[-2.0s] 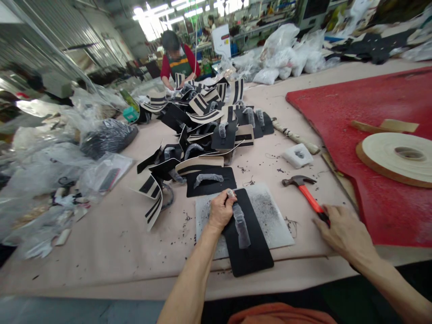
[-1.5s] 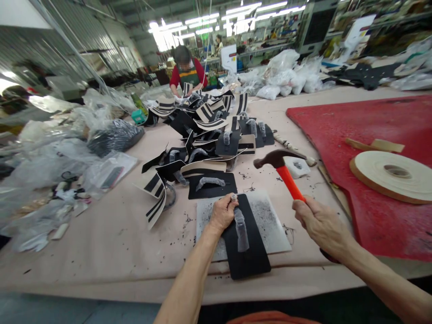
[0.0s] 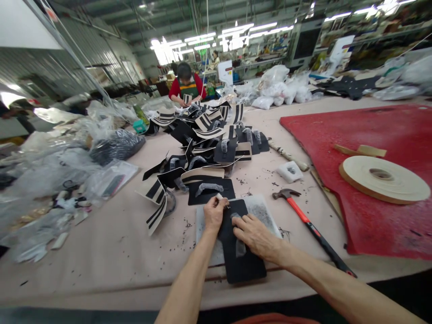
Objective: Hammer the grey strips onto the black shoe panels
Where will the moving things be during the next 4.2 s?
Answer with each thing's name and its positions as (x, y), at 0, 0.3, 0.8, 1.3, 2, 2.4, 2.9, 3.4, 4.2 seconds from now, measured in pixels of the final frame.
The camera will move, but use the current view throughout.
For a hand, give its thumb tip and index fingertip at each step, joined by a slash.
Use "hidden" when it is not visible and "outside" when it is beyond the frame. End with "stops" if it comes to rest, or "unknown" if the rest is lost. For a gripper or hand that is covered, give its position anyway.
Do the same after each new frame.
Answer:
claw hammer with orange and black handle: (308, 223) (308, 223) (308, 223) (308, 223) (305, 219) (292, 207) (301, 162) (301, 218) (304, 220)
small hole punch with white wrapping: (220, 198) (192, 186) (226, 198) (230, 198) (232, 200) (234, 201) (234, 202) (234, 203) (211, 215)
black panel with grey strip: (241, 241) (248, 233) (243, 238) (244, 238) (244, 239) (244, 239) (244, 239) (244, 239) (242, 213)
left hand: (228, 200)/(226, 203) (199, 186)/(198, 188) (231, 199)/(230, 198) (233, 199)/(233, 199) (235, 204)/(237, 203) (236, 205)/(239, 205) (236, 205)/(238, 205) (236, 206)/(238, 203) (218, 213)/(219, 216)
right hand: (244, 235)/(237, 237) (251, 217)/(247, 215) (234, 225)/(239, 225) (237, 224)/(239, 226) (298, 220)/(302, 218) (285, 204)/(287, 215) (284, 177)/(282, 186) (295, 216)/(300, 221) (247, 194)/(245, 191)

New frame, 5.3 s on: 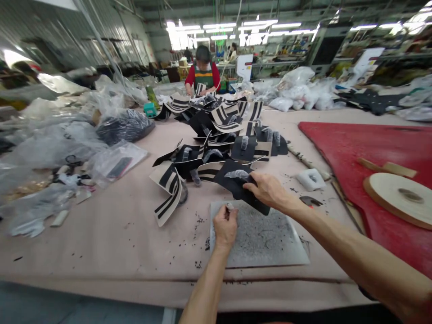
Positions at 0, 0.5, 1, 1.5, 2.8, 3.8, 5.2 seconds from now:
claw hammer with orange and black handle: (324, 219) (324, 219) (324, 219) (324, 219) (331, 236) (323, 228) (332, 233)
small hole punch with white wrapping: (228, 209) (234, 205) (253, 202) (254, 201) (261, 209) (262, 208) (239, 199)
black panel with grey strip: (240, 184) (265, 245) (270, 247) (270, 245) (274, 249) (274, 249) (272, 238)
left hand: (236, 209)/(235, 214) (242, 206)/(239, 206) (258, 203)/(256, 202) (259, 204)/(257, 203) (263, 213)/(266, 212) (263, 213)/(266, 215) (247, 200)/(244, 202)
right hand: (246, 184)/(249, 181) (267, 237)/(266, 218) (265, 237)/(263, 222) (273, 264)/(269, 252) (328, 235)/(333, 239) (314, 230)/(321, 237) (266, 224)/(269, 213)

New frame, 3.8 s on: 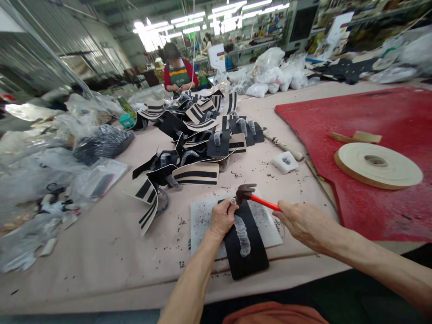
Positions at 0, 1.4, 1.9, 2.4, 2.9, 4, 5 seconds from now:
claw hammer with orange and black handle: (283, 211) (299, 213) (299, 213) (299, 213) (297, 218) (294, 210) (289, 207)
small hole punch with white wrapping: (233, 202) (207, 199) (226, 193) (231, 195) (233, 197) (234, 196) hidden
black panel with grey strip: (244, 238) (243, 229) (245, 231) (246, 231) (245, 232) (245, 232) (192, 196)
left hand: (234, 207)/(237, 208) (213, 198)/(213, 201) (230, 194)/(231, 193) (234, 196)/(236, 195) (236, 199)/(239, 199) (236, 200)/(239, 198) unknown
right hand: (273, 215)/(281, 219) (235, 217)/(238, 206) (237, 220)/(238, 219) (240, 219)/(240, 212) (288, 212)/(291, 215) (287, 206)/(291, 215) (197, 185)/(195, 180)

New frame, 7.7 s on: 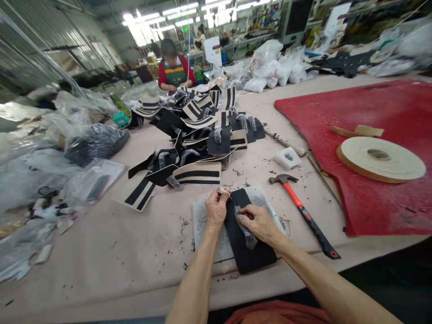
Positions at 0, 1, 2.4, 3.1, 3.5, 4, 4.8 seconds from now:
small hole punch with white wrapping: (223, 192) (233, 195) (232, 196) (199, 189) (209, 191) (226, 193) (228, 192)
black panel with grey strip: (247, 231) (248, 232) (248, 232) (244, 221) (249, 228) (247, 232) (247, 236)
left hand: (227, 192)/(227, 191) (235, 198)/(238, 197) (234, 199)/(237, 198) (205, 186)/(205, 189) (215, 190)/(215, 192) (230, 193)/(230, 193) (233, 194)/(233, 194)
right hand: (240, 216)/(238, 216) (290, 206)/(291, 201) (297, 204)/(300, 208) (247, 210)/(245, 211) (237, 212)/(238, 198) (237, 220)/(242, 227) (249, 240)/(249, 248)

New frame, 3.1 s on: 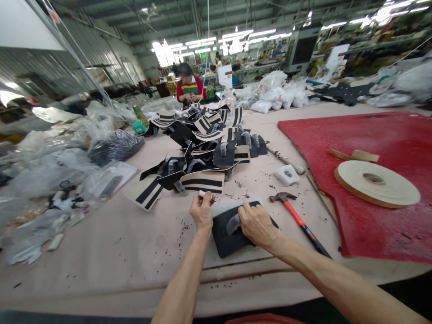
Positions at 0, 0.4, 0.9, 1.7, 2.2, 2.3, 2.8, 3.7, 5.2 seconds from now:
claw hammer with orange and black handle: (301, 224) (301, 224) (301, 224) (301, 224) (301, 224) (301, 224) (301, 224) (309, 163) hidden
small hole punch with white wrapping: (203, 194) (212, 196) (226, 201) (228, 200) (230, 202) (230, 202) (233, 206) (236, 207) hidden
black panel with grey strip: (242, 229) (246, 237) (244, 241) (243, 244) (243, 245) (244, 245) (246, 245) (246, 245) hidden
left hand: (209, 191)/(208, 195) (217, 196)/(217, 198) (230, 201)/(230, 201) (233, 202)/(233, 202) (234, 203)/(234, 204) (235, 204)/(234, 205) (237, 209)/(239, 208) (236, 212)/(239, 210) unknown
right hand: (244, 218)/(243, 218) (235, 219)/(238, 207) (235, 227)/(239, 235) (245, 247)/(245, 255) (247, 249)/(247, 259) (246, 249)/(247, 259) (282, 226)/(284, 222) (290, 180)/(289, 189) unknown

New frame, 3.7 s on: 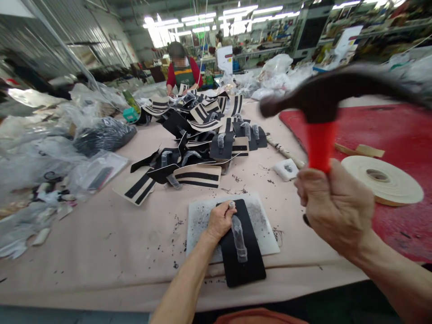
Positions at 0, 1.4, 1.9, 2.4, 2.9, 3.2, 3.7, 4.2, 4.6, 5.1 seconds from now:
claw hammer with orange and black handle: (319, 162) hidden hidden (298, 227) stops
small hole punch with white wrapping: (232, 205) hidden (205, 202) (211, 200) (212, 198) (210, 198) (204, 205) (213, 200) (216, 201) (219, 195)
black panel with grey strip: (221, 145) (221, 145) (221, 145) (221, 145) (221, 145) (230, 156) (233, 237) (232, 244) (236, 237) (237, 233)

